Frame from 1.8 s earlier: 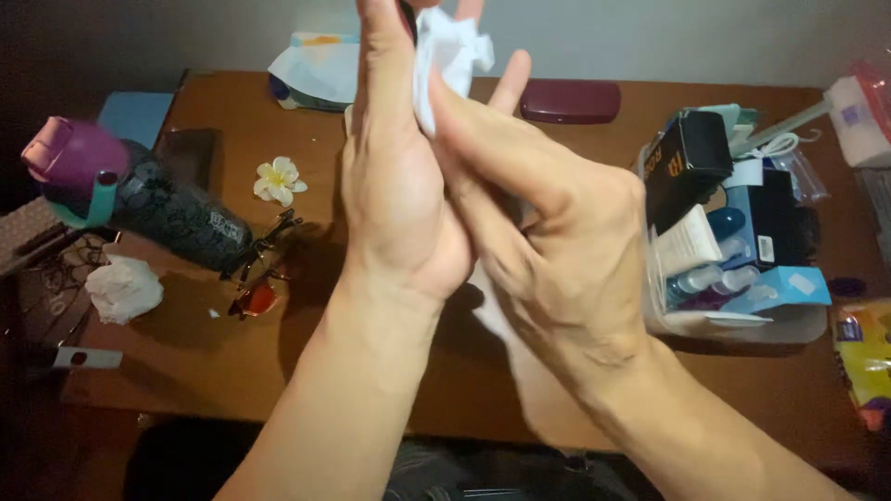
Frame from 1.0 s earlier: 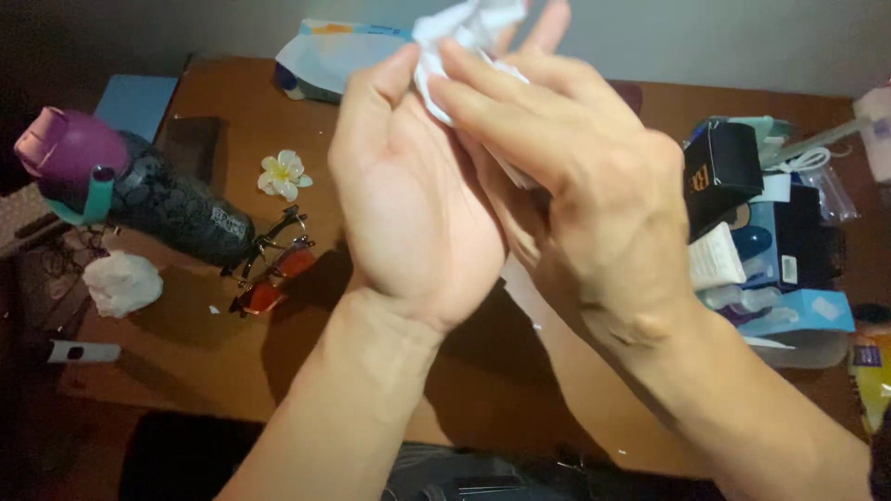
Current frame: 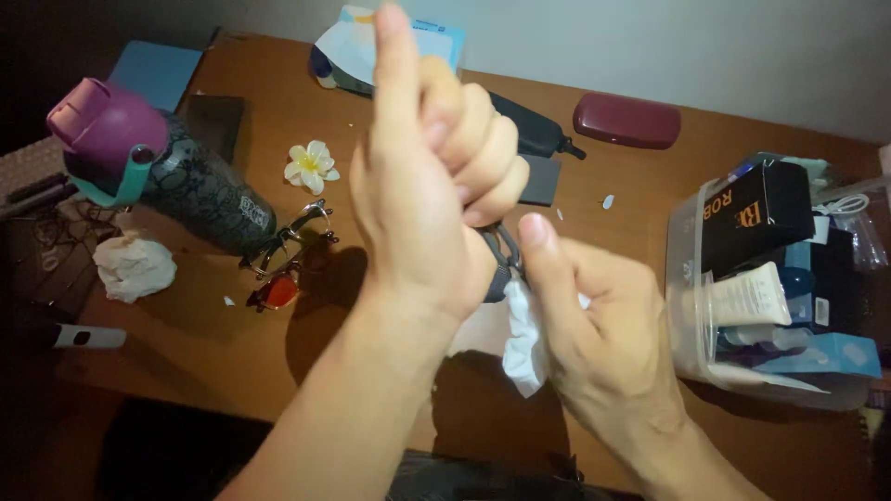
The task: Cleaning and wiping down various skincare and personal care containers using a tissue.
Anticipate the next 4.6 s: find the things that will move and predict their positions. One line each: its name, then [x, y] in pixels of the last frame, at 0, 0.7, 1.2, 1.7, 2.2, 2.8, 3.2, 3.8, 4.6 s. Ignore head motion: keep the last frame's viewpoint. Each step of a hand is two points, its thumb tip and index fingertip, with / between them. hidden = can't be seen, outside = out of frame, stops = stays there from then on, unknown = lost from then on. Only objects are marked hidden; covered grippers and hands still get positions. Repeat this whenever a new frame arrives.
white wiping tissue: [526, 338] [517, 109] [512, 154] [567, 57] [560, 228] [623, 216] [624, 252] [634, 332] outside
black cord keychain with flower charm: [504, 248] [507, 63] [492, 104] [515, 101] [532, 157] [548, 212] [555, 216] [563, 254] [853, 300]
left hand: [368, 16]/[414, 144] [415, 53]/[454, 22] [424, 58]/[498, 33] [461, 55]/[533, 75] [538, 84]/[561, 83] [516, 148]/[554, 152] [524, 148]/[552, 162] [584, 171]/[612, 147] [880, 262]/outside
right hand: [543, 224]/[527, 285] [566, 79]/[533, 62] [544, 128]/[519, 117] [593, 70]/[581, 28] [546, 156]/[510, 160] [592, 177]/[594, 153] [608, 204]/[600, 180] [635, 309]/[611, 268] [888, 332]/[863, 324]

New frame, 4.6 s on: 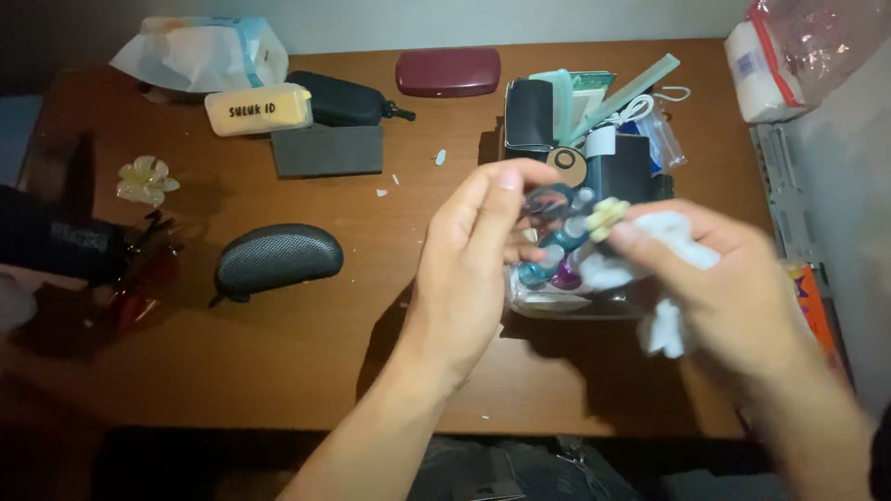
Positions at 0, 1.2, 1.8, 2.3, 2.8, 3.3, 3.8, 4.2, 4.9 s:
white wiping tissue: [660, 267] [725, 292] [541, 343] [368, 397] [353, 397] [343, 369] [332, 349] [284, 286] [463, 267]
black cord keychain with flower charm: [585, 216] [574, 165] stops
Vaseline jar with blue lid: [140, 82] [140, 82] [140, 82] [140, 82] [161, 86] [177, 89] [190, 92] [162, 99] [364, 219]
left hand: [506, 174]/[553, 180] [439, 232]/[470, 225] [297, 229]/[341, 224] [165, 102]/[178, 104] [195, 103]/[164, 62] [198, 84]/[179, 57] [191, 102]/[158, 79] [154, 93]/[118, 78] [304, 163]/[371, 170]
right hand: [623, 241]/[614, 237] [723, 187]/[724, 258] [497, 290]/[520, 345] [340, 369]/[356, 396] [334, 363]/[345, 381] [323, 336]/[339, 357] [312, 315]/[326, 338] [269, 247]/[272, 266] [490, 228]/[477, 196]

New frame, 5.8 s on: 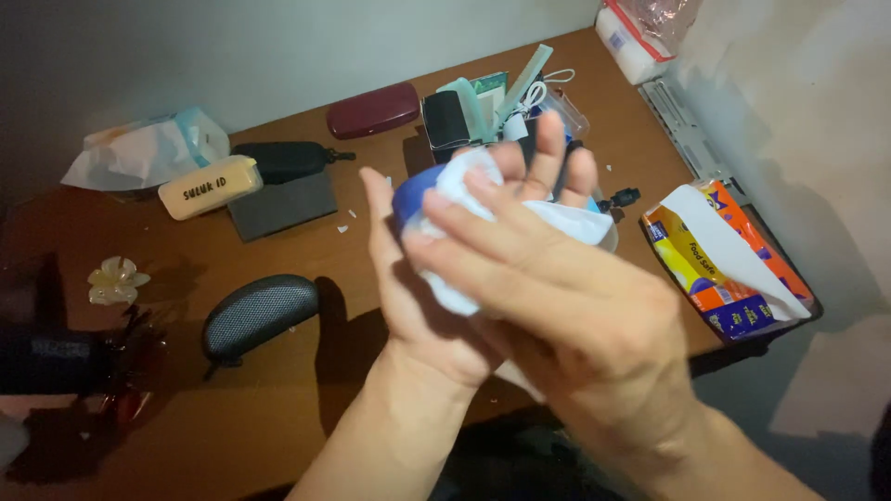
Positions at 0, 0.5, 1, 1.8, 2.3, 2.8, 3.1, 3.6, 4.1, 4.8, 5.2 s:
white wiping tissue: [480, 216] [449, 179] [474, 220] [222, 187] [190, 138] [228, 206] [373, 214] [463, 145] [301, 317] [538, 247] [636, 248]
Vaseline jar with blue lid: [425, 216] [416, 172] [338, 205] [197, 211] [177, 206] [286, 238] [361, 211] [416, 206] [228, 287] [479, 236] [596, 253]
left hand: [347, 175]/[465, 124] [346, 113]/[524, 111] [233, 143]/[381, 120] [100, 137]/[256, 123] [55, 164]/[239, 98] [161, 152]/[314, 100] [292, 155]/[375, 104] [321, 179]/[420, 152] [91, 320]/[158, 280] [458, 323]/[451, 175] [528, 294]/[524, 266]
right hand: [476, 302]/[433, 233] [451, 275]/[420, 176] [510, 192]/[443, 138] [150, 145]/[198, 180] [213, 140]/[202, 135] [252, 217]/[223, 158] [404, 253]/[373, 201] [472, 179]/[453, 99] [360, 356]/[304, 262] [470, 250]/[443, 235] [601, 273]/[596, 228]

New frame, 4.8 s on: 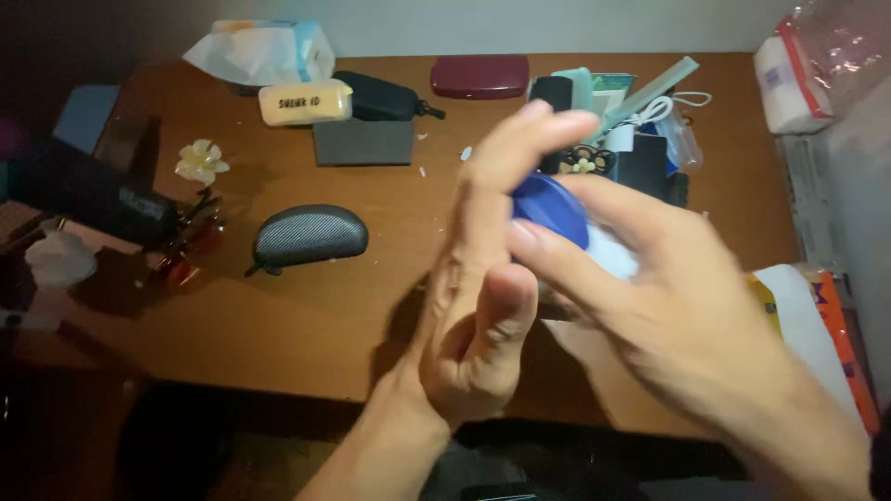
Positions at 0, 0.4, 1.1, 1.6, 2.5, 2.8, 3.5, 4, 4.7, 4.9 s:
white wiping tissue: [610, 255] [717, 299] [618, 265] [635, 273] [677, 293] [586, 361] [384, 418] [395, 408] [502, 207] [505, 203]
Vaseline jar with blue lid: [551, 218] [668, 288] [606, 302] [581, 301] [589, 306] hidden hidden hidden hidden hidden
black textured oval glasses case: [310, 235] [310, 235] [310, 235] [310, 235] [310, 235] [310, 235] [310, 235] [246, 262] [227, 296] [227, 296]
small white pendant: [466, 153] [466, 153] [466, 153] [466, 153] [466, 153] [466, 153] [466, 153] [466, 153] [466, 153] [479, 172]
left hand: [501, 287]/[547, 142] [577, 303]/[584, 274] [557, 299]/[571, 282] [547, 292]/[560, 275] [514, 307]/[510, 270] [348, 298]/[350, 280] [289, 290]/[266, 222] [248, 299]/[218, 245] [240, 345]/[224, 291] [241, 342]/[230, 289]
right hand: [536, 232]/[513, 209] [665, 311]/[679, 263] [609, 322]/[604, 275] [595, 314]/[576, 272] [692, 266]/[663, 265] [569, 303]/[575, 334] [350, 397]/[353, 405] [377, 360]/[373, 376] [484, 182]/[501, 157] [483, 183]/[496, 159]

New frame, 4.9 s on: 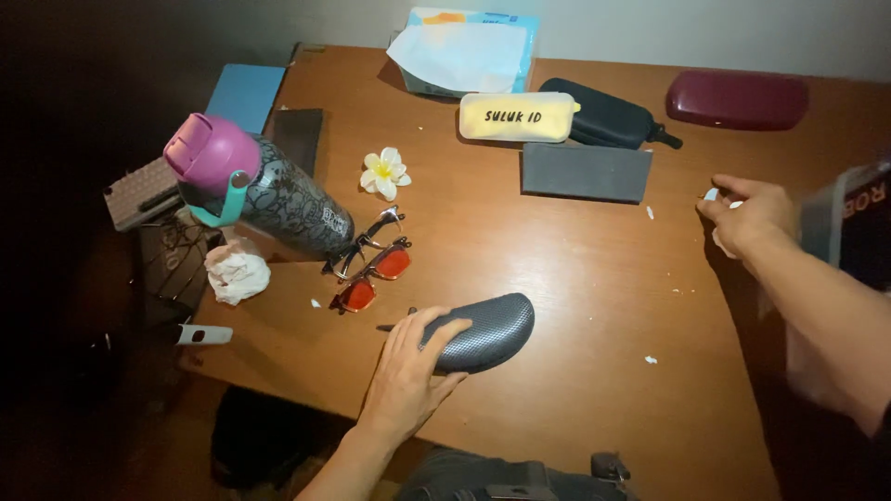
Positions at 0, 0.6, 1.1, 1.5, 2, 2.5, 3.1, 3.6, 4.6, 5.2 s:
white wiping tissue: [725, 231] [663, 282] [693, 389] [788, 451] outside [857, 383] outside [807, 419] [788, 442] outside
small white pendant: [710, 195] [682, 254] [642, 339] [756, 370] [790, 379] hidden hidden hidden hidden outside
left hand: [463, 378]/[464, 321] [493, 349]/[484, 292] [624, 323]/[631, 308] [729, 367]/[753, 348] [754, 366]/[760, 341] [809, 364]/[813, 292] [832, 341]/[820, 279] [828, 379]/[843, 347] [867, 433]/outside outside
right hand: [701, 205]/[718, 178] [629, 264]/[633, 258] [652, 329]/[645, 325] [759, 353]/[751, 356] outside [875, 447]/outside outside [834, 384]/[790, 360] [873, 398]/[795, 379] outside

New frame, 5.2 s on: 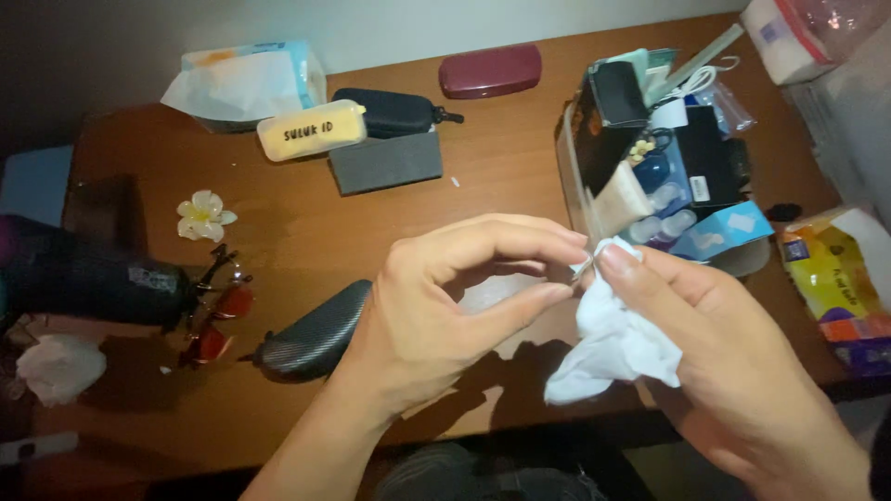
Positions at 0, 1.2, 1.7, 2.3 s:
white wiping tissue: [613, 334] [686, 145] [735, 167] [682, 410]
left hand: [553, 298]/[573, 253] [693, 270]/[686, 234] [696, 260]/[697, 228] [422, 332]/[386, 270]
right hand: [620, 269]/[576, 286] [653, 157]/[656, 151] [711, 127]/[707, 127] [610, 367]/[618, 389]

